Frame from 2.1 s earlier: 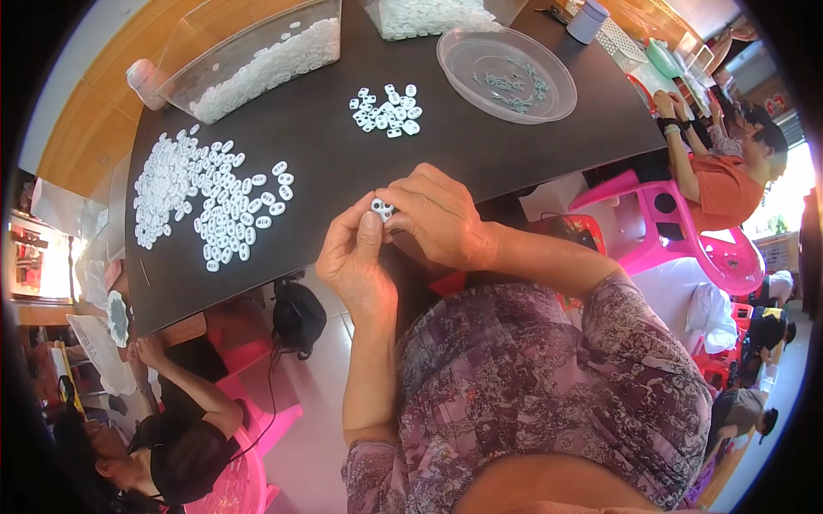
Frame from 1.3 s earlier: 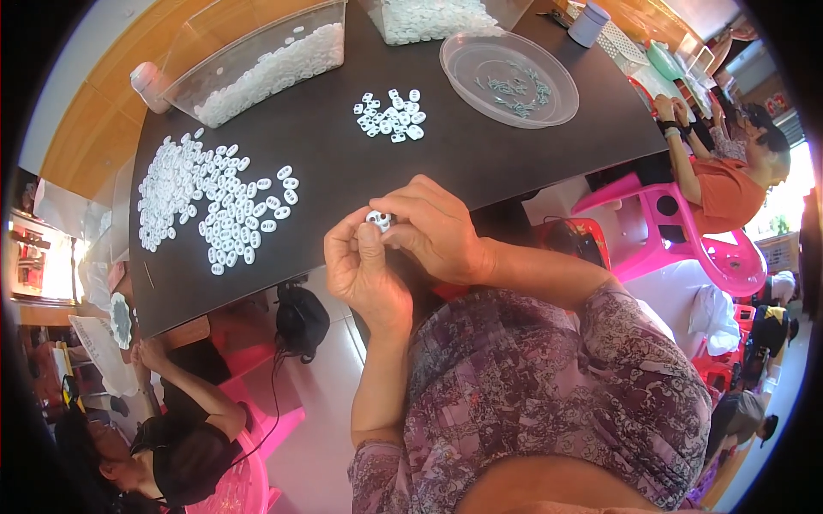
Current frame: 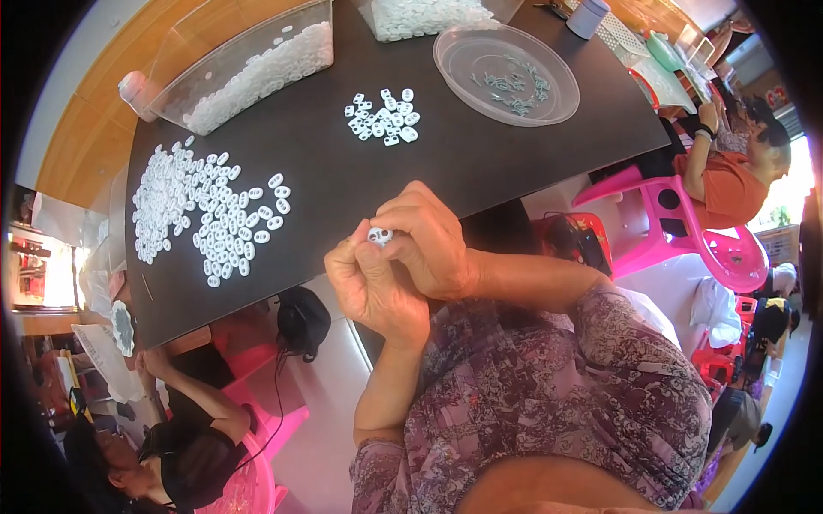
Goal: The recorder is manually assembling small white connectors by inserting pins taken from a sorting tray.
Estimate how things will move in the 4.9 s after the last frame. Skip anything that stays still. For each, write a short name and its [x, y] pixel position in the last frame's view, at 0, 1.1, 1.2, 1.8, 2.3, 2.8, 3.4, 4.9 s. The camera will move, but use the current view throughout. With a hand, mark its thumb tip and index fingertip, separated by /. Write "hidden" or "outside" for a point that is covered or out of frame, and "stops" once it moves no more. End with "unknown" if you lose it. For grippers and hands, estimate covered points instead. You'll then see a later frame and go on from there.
white plastic connector: [379, 236] outside hidden hidden hidden hidden hidden hidden
white plastic connector half: hidden hidden hidden [366, 151] [371, 167] [376, 185] [378, 195] [383, 222]
left hand: [363, 252]/[366, 233] [353, 176]/[350, 163] [343, 155]/[343, 142] [359, 153]/[359, 150] [365, 177]/[359, 173] [373, 187]/[367, 186] [384, 195]/[377, 193] [384, 222]/[383, 213]
right hand: [378, 243]/[385, 222] [441, 1]/outside outside [480, 41]/[479, 37] [483, 84]/[483, 82] [475, 82]/[478, 81] [483, 79]/[485, 76] [400, 218]/[392, 208]

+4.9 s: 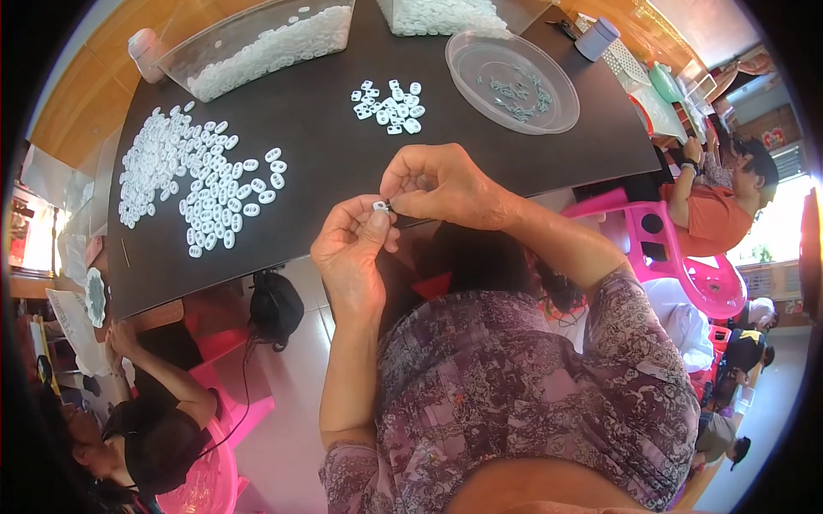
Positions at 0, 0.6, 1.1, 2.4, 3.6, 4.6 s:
white plastic connector half: [379, 207] [376, 208] [369, 210] [364, 198] stops
small metal pin: [390, 207] [384, 207] [377, 207] [375, 195] stops
white plastic connector: [411, 126] [411, 126] [411, 126] [411, 126] [406, 134] [400, 141]
left hand: [381, 207]/[380, 199] [376, 207]/[376, 203] [372, 208]/[372, 205] [364, 199]/[363, 189] stops
right hand: [398, 205]/[390, 194] [394, 209]/[391, 200] [387, 208]/[383, 200] [434, 128]/[434, 123] [422, 138]/[419, 130] [408, 148]/[410, 140]

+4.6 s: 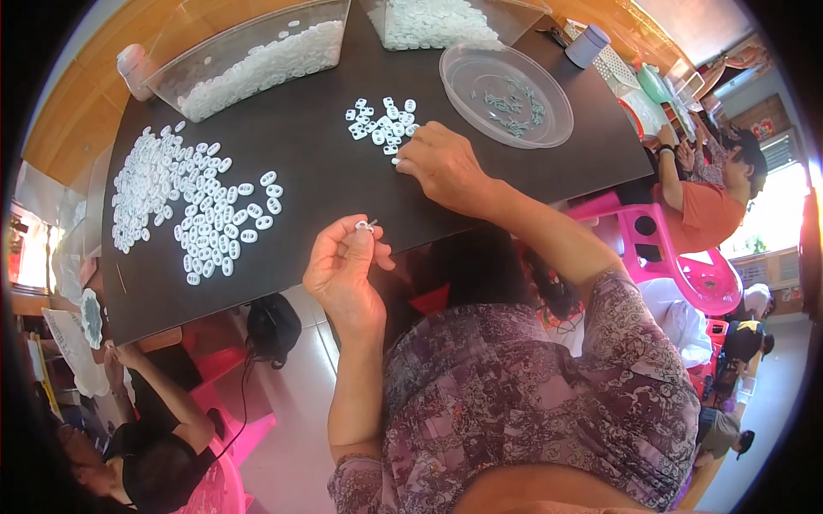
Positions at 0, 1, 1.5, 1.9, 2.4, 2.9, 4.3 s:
white plastic connector: [396, 161] [437, 22] hidden hidden hidden hidden hidden
white plastic connector half: [411, 130] [411, 130] [410, 129] [409, 128] [418, 142] [389, 201] [367, 227]
right hand: [404, 168]/[406, 158] [441, 31]/[440, 26] [411, 143]/[411, 138] [416, 130]/[420, 127] [422, 145]/[423, 134] [397, 197]/[392, 195] [383, 222]/[374, 219]

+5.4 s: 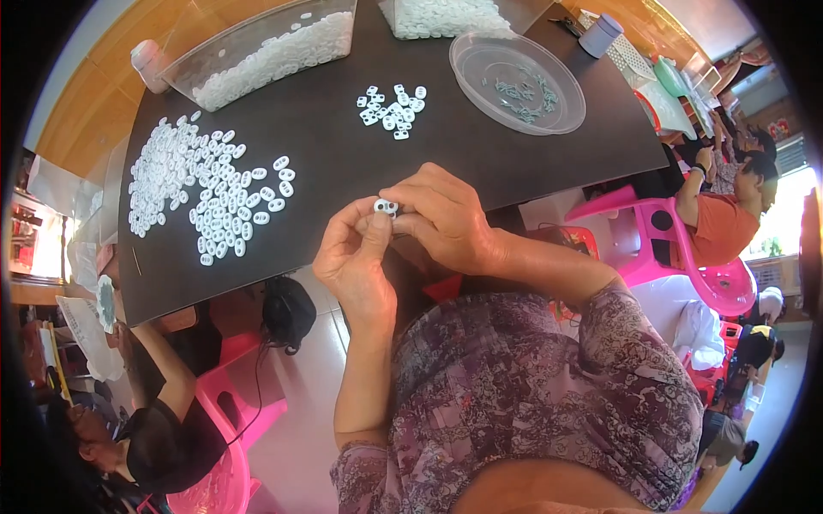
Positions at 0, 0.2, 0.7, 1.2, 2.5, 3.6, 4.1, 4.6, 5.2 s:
white plastic connector half: [388, 212] [387, 215] [386, 224] [375, 228] [426, 165] hidden hidden hidden hidden
white plastic connector half: [385, 206] [383, 209] [381, 217] [371, 220] [427, 159] hidden hidden hidden hidden
white plastic connector half: [401, 134] [401, 134] [401, 134] [401, 134] [401, 134] hidden [413, 170] [414, 180] [405, 187]
left hand: [378, 214]/[371, 201] [377, 216]/[370, 198] [376, 227]/[366, 206] [356, 229]/[357, 216] [387, 198]/[384, 180] [409, 155]/[409, 149] [405, 172]/[413, 161] [407, 182]/[407, 172] [400, 185]/[398, 174]
right hand: [394, 222]/[393, 198] [396, 222]/[391, 198] [393, 231]/[387, 205] [384, 235]/[375, 207] [435, 167]/[435, 155] [502, 77]/[496, 74] [492, 77]/[483, 74] [491, 91]/[494, 89] [502, 87]/[500, 84]

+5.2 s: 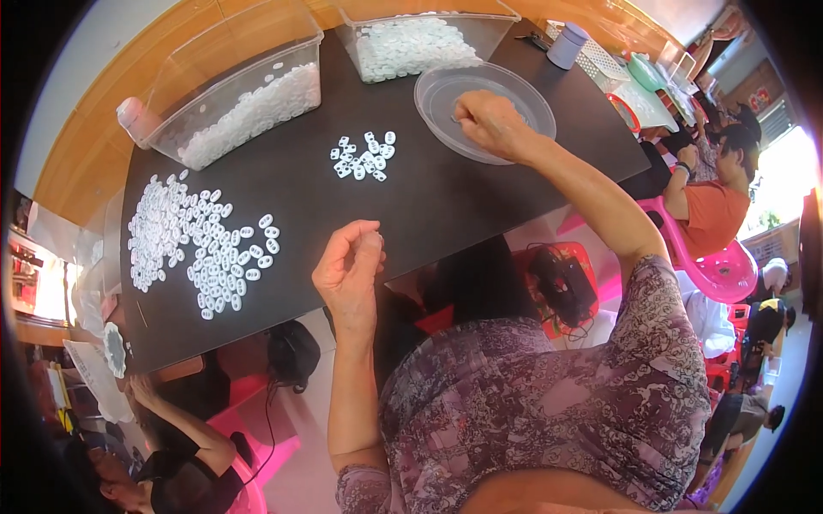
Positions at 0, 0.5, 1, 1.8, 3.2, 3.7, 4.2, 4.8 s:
white plastic connector half: [380, 237] [371, 246] [368, 258] hidden [347, 246] [347, 247] [343, 247] [345, 256]
small metal pin: hidden [385, 229] [377, 255] hidden [357, 240] [357, 241] [352, 241] [353, 250]
white plastic connector half: hidden hidden hidden hidden hidden [357, 171] [357, 221] [353, 239]
left hand: [375, 235]/[372, 224] [372, 245]/[372, 240] [369, 257]/[371, 252] [369, 262]/[371, 261] [348, 243]/[352, 241] [346, 245]/[351, 241] [344, 247]/[344, 239] [345, 253]/[346, 249]
right hand: [468, 120]/[467, 117] [398, 228]/[392, 222] [384, 255]/[381, 245] [385, 262]/[377, 252] [374, 170]/[367, 169] [369, 166]/[365, 168] [363, 214]/[359, 217] [360, 236]/[353, 235]

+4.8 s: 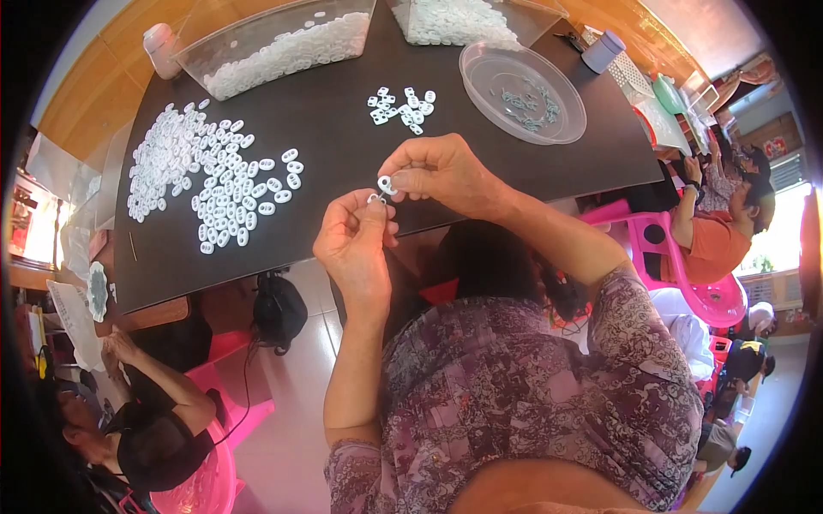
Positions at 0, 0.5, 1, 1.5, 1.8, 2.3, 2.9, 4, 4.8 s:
white plastic connector half: [375, 199] [379, 200] [388, 198] [398, 199] [407, 197] [405, 207] [399, 216] outside hidden
white plastic connector half: [386, 184] [382, 192] [387, 193] [397, 191] [404, 190] [404, 198] [396, 210] outside hidden
left hand: [374, 197]/[375, 194] [378, 198]/[379, 193] [382, 196]/[383, 190] [386, 193]/[385, 186] [396, 196]/[392, 182] [392, 207]/[388, 187] [385, 217]/[384, 203] [405, 138]/[413, 127] [395, 151]/[392, 141]
right hand: [394, 182]/[385, 180] [398, 188]/[391, 186] [400, 196]/[387, 184] [408, 206]/[404, 186] [413, 206]/[407, 183] [410, 218]/[405, 188] [406, 221]/[405, 198] outside [504, 82]/[499, 78]

